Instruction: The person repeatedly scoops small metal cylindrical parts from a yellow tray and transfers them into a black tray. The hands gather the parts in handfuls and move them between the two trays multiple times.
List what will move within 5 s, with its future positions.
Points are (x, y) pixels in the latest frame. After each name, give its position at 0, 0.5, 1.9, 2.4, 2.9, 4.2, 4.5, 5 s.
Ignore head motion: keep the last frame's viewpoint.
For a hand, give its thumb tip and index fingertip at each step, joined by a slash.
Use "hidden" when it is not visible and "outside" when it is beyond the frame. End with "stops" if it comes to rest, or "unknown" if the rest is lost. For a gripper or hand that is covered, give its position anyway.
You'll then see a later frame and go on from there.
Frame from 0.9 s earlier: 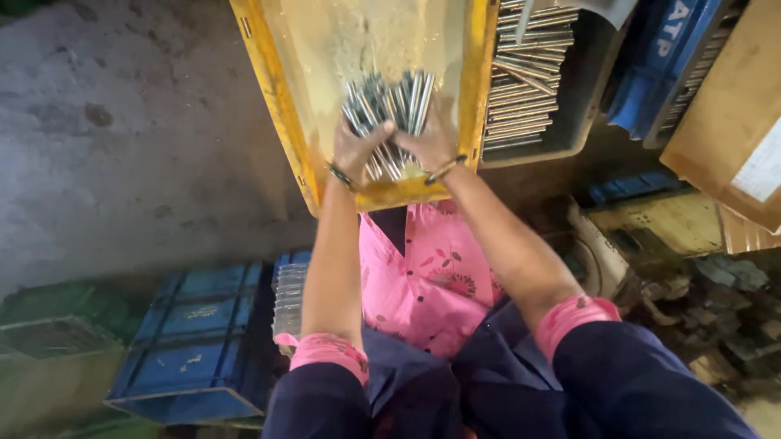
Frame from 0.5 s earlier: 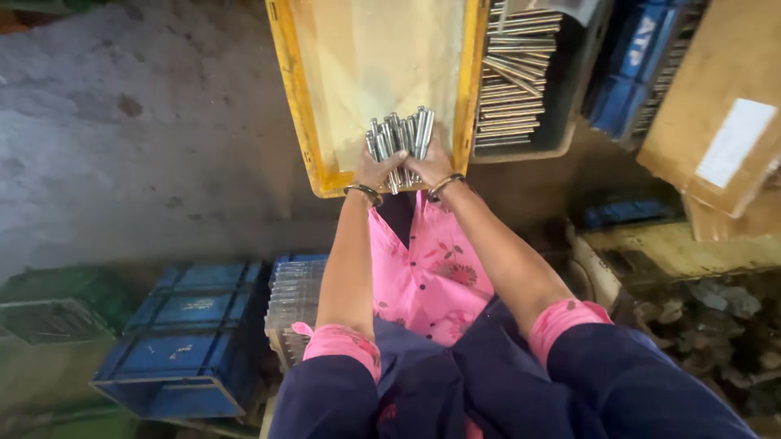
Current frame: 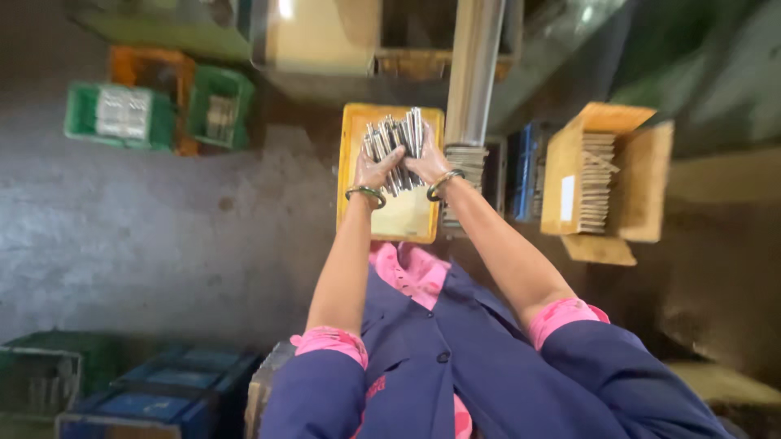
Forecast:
bundle of steel rods: (394, 146) outside (395, 83) (449, 209) (461, 214) hidden hidden hidden
left hand: (403, 150)/(391, 133) outside (403, 95)/(396, 54) (445, 217)/(447, 182) (448, 217)/(460, 185) (465, 247)/(447, 232) (458, 202)/(449, 180) (472, 206)/(462, 176)
right hand: (401, 159)/(418, 115) (434, 24)/outside (386, 107)/(442, 75) (437, 216)/(461, 215) (443, 226)/(468, 227) (506, 222)/(512, 207) (483, 224)/(504, 217) (484, 200)/(495, 202)

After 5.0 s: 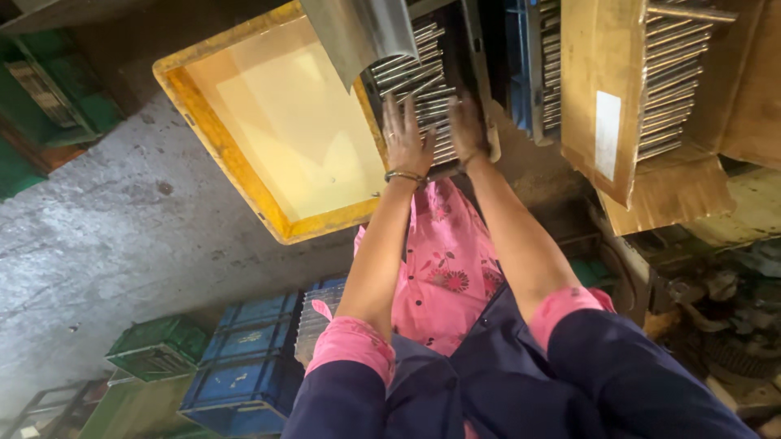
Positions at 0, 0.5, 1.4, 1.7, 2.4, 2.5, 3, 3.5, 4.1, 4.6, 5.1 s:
bundle of steel rods: hidden hidden hidden hidden hidden hidden hidden hidden hidden (299, 165) (282, 164)
left hand: (431, 131)/(405, 98) (399, 117)/(378, 79) (284, 179)/(261, 159) (280, 184)/(280, 189) (277, 174)/(278, 186) (277, 174)/(281, 186) (279, 191)/(281, 184) (283, 190)/(282, 186) (291, 195)/(287, 193) (306, 184)/(307, 185) (290, 184)/(287, 169)
right hand: (448, 107)/(465, 95) (428, 93)/(445, 64) (332, 171)/(334, 161) (333, 194)/(337, 193) (337, 170)/(341, 167) (339, 166)/(344, 163) (313, 174)/(320, 173) (329, 173)/(339, 174) (329, 175)/(344, 181) (298, 176)/(324, 161) (282, 180)/(295, 152)

